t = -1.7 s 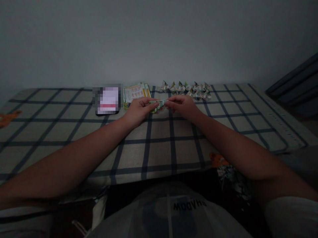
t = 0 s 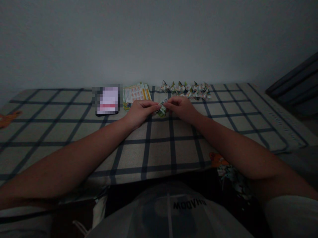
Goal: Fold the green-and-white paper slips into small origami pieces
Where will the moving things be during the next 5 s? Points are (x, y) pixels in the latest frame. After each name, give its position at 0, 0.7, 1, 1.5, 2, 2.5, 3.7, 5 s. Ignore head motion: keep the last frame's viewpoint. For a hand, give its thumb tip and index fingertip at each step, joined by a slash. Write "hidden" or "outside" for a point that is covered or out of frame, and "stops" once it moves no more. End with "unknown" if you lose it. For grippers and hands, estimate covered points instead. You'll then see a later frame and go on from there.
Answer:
left hand: (161, 108)/(160, 108) (158, 104)/(158, 105) (157, 102)/(156, 104) (157, 104)/(157, 105) (159, 103)/(155, 112) (158, 102)/(156, 108) (161, 107)/(162, 106) (163, 108)/(161, 108)
right hand: (162, 104)/(166, 110) (161, 106)/(165, 111) (161, 108)/(163, 110) (161, 112)/(165, 112) (160, 110)/(162, 113) (160, 110)/(166, 113) (162, 105)/(166, 109) (161, 107)/(169, 110)

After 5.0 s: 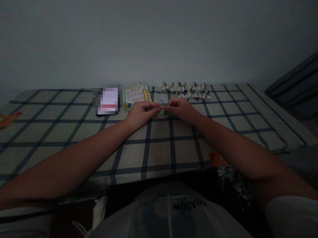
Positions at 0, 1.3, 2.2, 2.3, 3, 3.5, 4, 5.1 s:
green-and-white paper slip: (163, 108) (161, 108) (160, 108) (160, 108) (161, 112) (162, 110) (155, 106) (158, 109)
left hand: (162, 109)/(161, 108) (155, 99)/(154, 107) (160, 105)/(153, 107) (161, 106)/(153, 106) (161, 109)/(157, 111) (162, 108)/(158, 109) (156, 104)/(153, 105) (160, 105)/(159, 108)
right hand: (161, 108)/(168, 110) (163, 103)/(169, 112) (161, 108)/(167, 108) (161, 108)/(168, 107) (161, 111)/(163, 110) (159, 110)/(165, 113) (161, 112)/(161, 107) (163, 106)/(167, 109)

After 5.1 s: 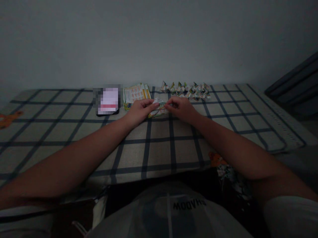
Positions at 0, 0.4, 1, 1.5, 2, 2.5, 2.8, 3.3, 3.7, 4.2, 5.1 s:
green-and-white paper slip: (158, 109) (160, 102) (161, 103) (160, 110) (160, 110) (160, 112) (162, 109) (162, 104) (163, 103) (165, 101) (161, 104)
left hand: (160, 105)/(159, 108) (163, 109)/(159, 94) (159, 102)/(158, 104) (162, 109)/(161, 103) (162, 109)/(158, 110) (165, 113)/(159, 110) (166, 114)/(162, 107) (161, 104)/(158, 95) (159, 104)/(154, 102) (163, 109)/(162, 101) (162, 106)/(160, 102)
right hand: (163, 106)/(167, 109) (166, 102)/(169, 105) (166, 101)/(168, 103) (164, 105)/(166, 100) (162, 105)/(169, 111) (163, 105)/(173, 112) (164, 103)/(169, 110) (162, 105)/(164, 107) (162, 110)/(162, 105) (163, 105)/(164, 109) (165, 100)/(165, 101)

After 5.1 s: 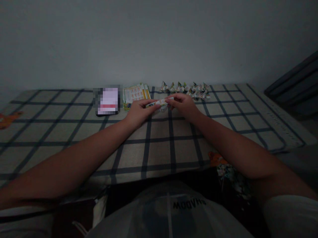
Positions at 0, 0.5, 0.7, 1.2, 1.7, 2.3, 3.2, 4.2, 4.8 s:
left hand: (161, 106)/(160, 102) (162, 105)/(160, 102) (160, 102)/(160, 103) (158, 106)/(159, 106) (161, 108)/(161, 107) (159, 103)/(159, 104) (155, 96)/(159, 103) (144, 89)/(157, 97) (161, 108)/(160, 109)
right hand: (165, 100)/(164, 101) (165, 99)/(165, 102) (165, 99)/(165, 102) (161, 106)/(165, 108) (161, 108)/(164, 109) (162, 104)/(165, 107) (165, 100)/(165, 101) (167, 98)/(167, 100) (164, 102)/(165, 101)

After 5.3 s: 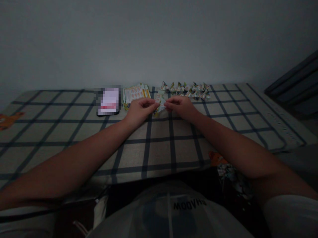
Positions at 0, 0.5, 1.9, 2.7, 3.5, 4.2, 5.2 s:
left hand: (159, 105)/(156, 106) (161, 102)/(158, 105) (161, 105)/(160, 100) (161, 103)/(159, 105) (158, 102)/(156, 105) (161, 107)/(160, 107) (159, 105)/(157, 100)

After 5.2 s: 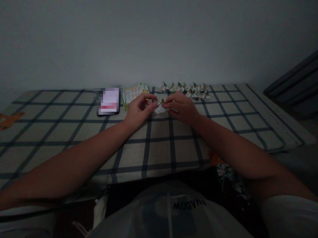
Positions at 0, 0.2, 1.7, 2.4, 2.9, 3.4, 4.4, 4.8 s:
left hand: (159, 105)/(157, 100) (160, 107)/(159, 104) (156, 105)/(156, 105) (160, 106)/(157, 101) (161, 108)/(155, 106) stops
right hand: (166, 108)/(162, 108) (166, 111)/(162, 111) (164, 112)/(158, 111) (167, 105)/(163, 99) (166, 106)/(165, 107) (163, 110)/(160, 109) stops

